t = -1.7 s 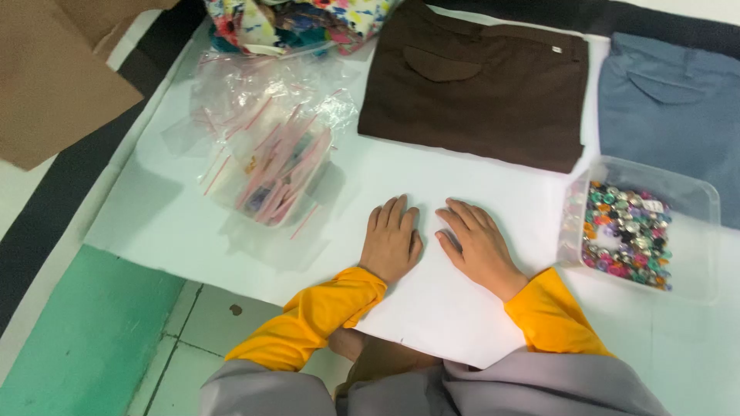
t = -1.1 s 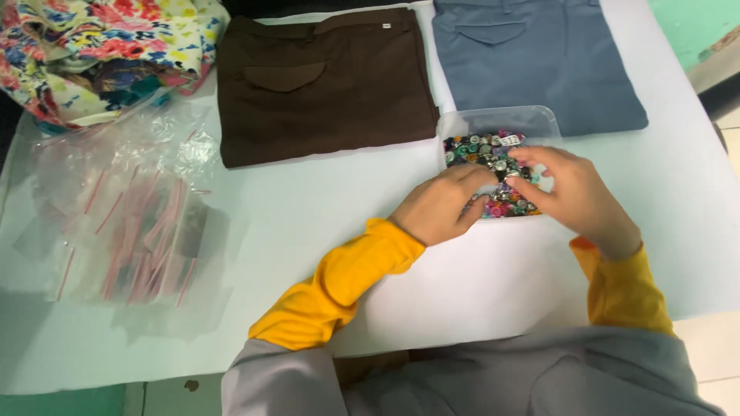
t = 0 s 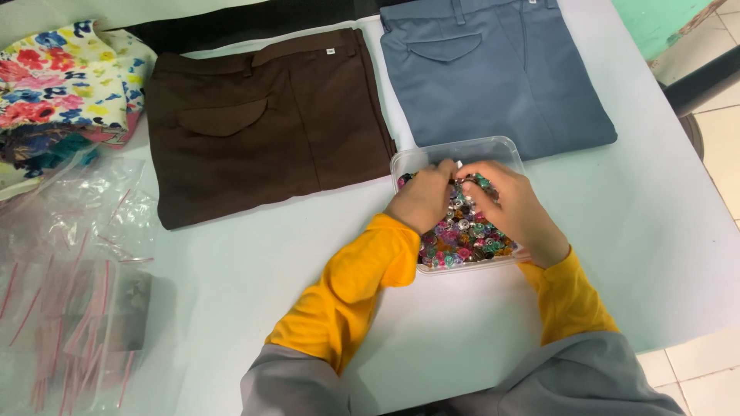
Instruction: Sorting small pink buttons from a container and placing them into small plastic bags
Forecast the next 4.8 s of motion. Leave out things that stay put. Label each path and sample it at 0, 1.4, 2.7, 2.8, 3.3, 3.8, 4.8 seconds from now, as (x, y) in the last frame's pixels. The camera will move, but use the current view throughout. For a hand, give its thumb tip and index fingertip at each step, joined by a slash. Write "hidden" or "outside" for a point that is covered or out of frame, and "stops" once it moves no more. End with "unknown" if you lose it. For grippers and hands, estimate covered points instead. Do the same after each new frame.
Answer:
left hand: (447, 185)/(451, 180) (454, 228)/(462, 182) (432, 214)/(438, 207) (433, 211)/(437, 206) (439, 214)/(434, 209) (450, 217)/(439, 216) (450, 200)/(453, 184)
right hand: (468, 187)/(458, 177) (467, 214)/(464, 204) (461, 228)/(448, 218) (461, 228)/(451, 219) (463, 224)/(468, 216) (468, 218)/(464, 202) (452, 240)/(453, 234)

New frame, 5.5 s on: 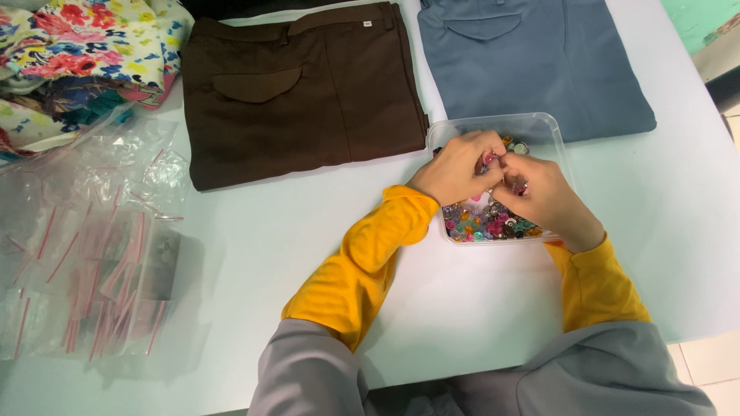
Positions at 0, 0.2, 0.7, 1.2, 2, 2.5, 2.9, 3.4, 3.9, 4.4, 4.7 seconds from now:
small pink button: (489, 158) (482, 151) (360, 218) (352, 216) (345, 214) stops
small pink button: hidden (517, 158) (372, 266) (386, 216) (370, 213) stops
small pink button: hidden hidden hidden hidden hidden hidden hidden hidden hidden (505, 169) (511, 152)
left hand: (494, 166)/(498, 154) (486, 159)/(491, 142) (360, 223)/(361, 219) (354, 220)/(355, 211) (348, 224)/(347, 209) (393, 232)/(399, 219) (470, 168)/(468, 173) (466, 169)/(469, 177) (480, 210)/(474, 196) (487, 178)/(485, 170) (482, 155)/(482, 150)
right hand: (494, 187)/(499, 182) (515, 160)/(514, 152) (371, 268)/(365, 267) (386, 219)/(381, 214) (369, 215)/(359, 208) (440, 203)/(438, 205) (481, 198)/(485, 175) (486, 200)/(489, 196) (496, 184)/(499, 181) (509, 176)/(503, 154) (514, 159)/(504, 147)

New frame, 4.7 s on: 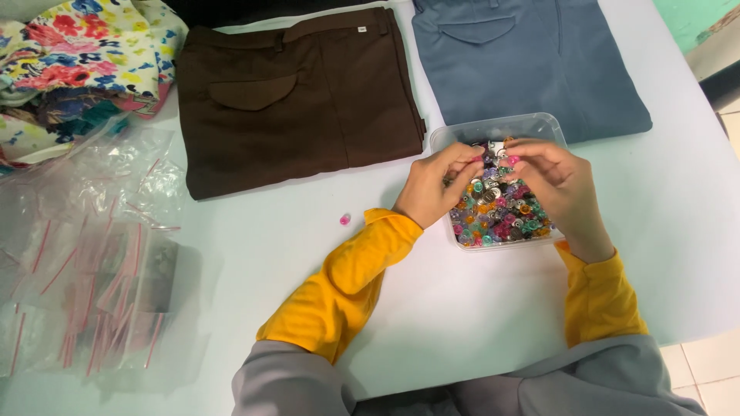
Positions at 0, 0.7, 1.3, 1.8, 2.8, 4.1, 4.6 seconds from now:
small pink button: (478, 157) (292, 236) (287, 231) stops
small pink button: (512, 161) (330, 234) (317, 228) stops
left hand: (482, 164)/(482, 160) (293, 236)/(296, 231) (293, 235)/(289, 229) (294, 244)/(290, 229) (293, 240)/(295, 229) (469, 210)/(473, 179) (471, 183)/(473, 160)
right hand: (515, 168)/(504, 155) (326, 241)/(317, 237) (313, 233)/(307, 229) (327, 227)/(319, 217) (368, 222)/(363, 216) (488, 214)/(488, 187) (502, 200)/(493, 171)

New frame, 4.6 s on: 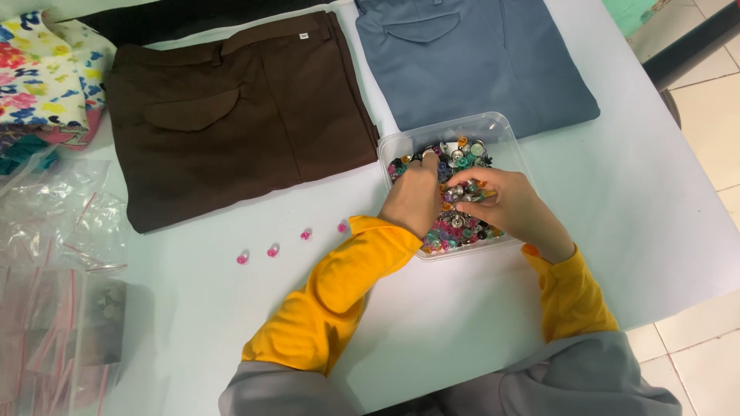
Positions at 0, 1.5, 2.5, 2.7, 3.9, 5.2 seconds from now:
small pink button: hidden hidden (313, 278) (322, 269) (315, 260) (315, 260)
small pink button: hidden (460, 192) (335, 270) (347, 258) (347, 250) (347, 250)
left hand: (431, 188)/(431, 165) (446, 210)/(440, 202) (313, 291)/(311, 277) (323, 278)/(320, 266) (426, 199)/(428, 197) (436, 205)/(435, 210)
right hand: (460, 206)/(448, 177) (460, 198)/(450, 192) (330, 278)/(322, 272) (340, 267)/(336, 260) (439, 217)/(442, 205) (447, 219)/(457, 212)

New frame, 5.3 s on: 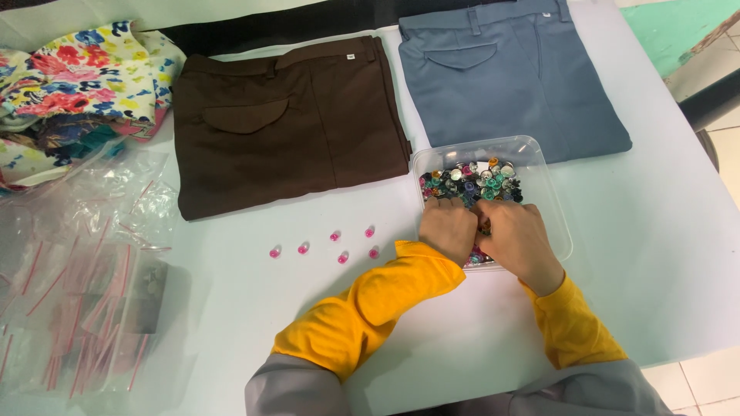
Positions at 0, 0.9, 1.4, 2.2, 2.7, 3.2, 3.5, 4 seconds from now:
small pink button: hidden (470, 192) (464, 197) (293, 285) (284, 280) (267, 287) (270, 285) (274, 281)
small pink button: hidden (495, 189) (493, 193) (316, 278) (310, 274) stops
left hand: (461, 218)/(459, 223) (472, 200)/(475, 192) (467, 205)/(473, 172) (279, 295)/(278, 290) (272, 292)/(274, 281) (248, 292)/(255, 280) (323, 281)/(333, 281) (457, 247)/(455, 241)
right hand: (471, 233)/(483, 228) (493, 197)/(486, 178) (488, 194)/(486, 186) (304, 287)/(304, 281) (293, 281)/(300, 274) (311, 316)/(313, 304) (437, 251)/(448, 248) (465, 245)/(470, 217)

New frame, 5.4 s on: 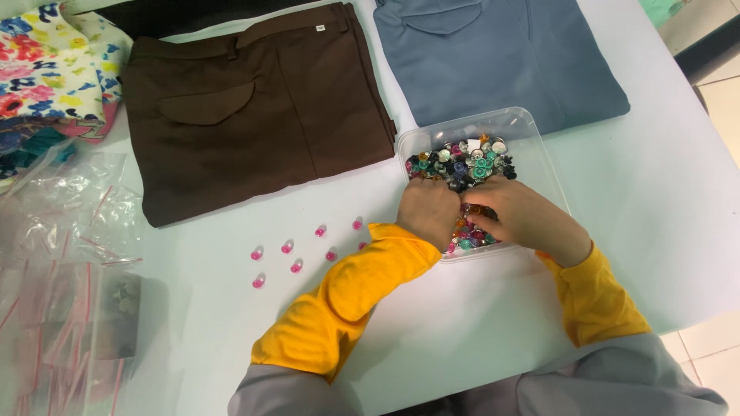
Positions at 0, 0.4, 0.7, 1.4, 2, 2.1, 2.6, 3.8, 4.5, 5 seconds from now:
small pink button: hidden hidden hidden hidden hidden hidden (456, 184) (224, 298) hidden hidden
small pink button: hidden hidden hidden hidden hidden hidden (494, 184) (216, 278) hidden hidden
clear tub of small zip bags: (72, 337) (72, 337) (72, 337) (72, 337) (72, 337) (72, 337) (72, 337) (72, 337) (72, 337) (56, 354)
left hand: (437, 220)/(440, 210) (445, 192)/(452, 181) (467, 220)/(469, 226) (449, 230)/(455, 213) (451, 218)/(449, 210) (459, 215)/(452, 214) (451, 199)/(455, 183) (227, 304)/(227, 292) (175, 283)/(131, 267) (163, 274)/(105, 261)
right hand: (471, 215)/(472, 218) (479, 192)/(472, 186) (483, 176)/(474, 171) (486, 177)/(477, 175) (485, 182)/(477, 177) (486, 184)/(474, 178) (503, 185)/(493, 177) (225, 284)/(217, 279) (131, 292)/(128, 288) (152, 281)/(135, 273)

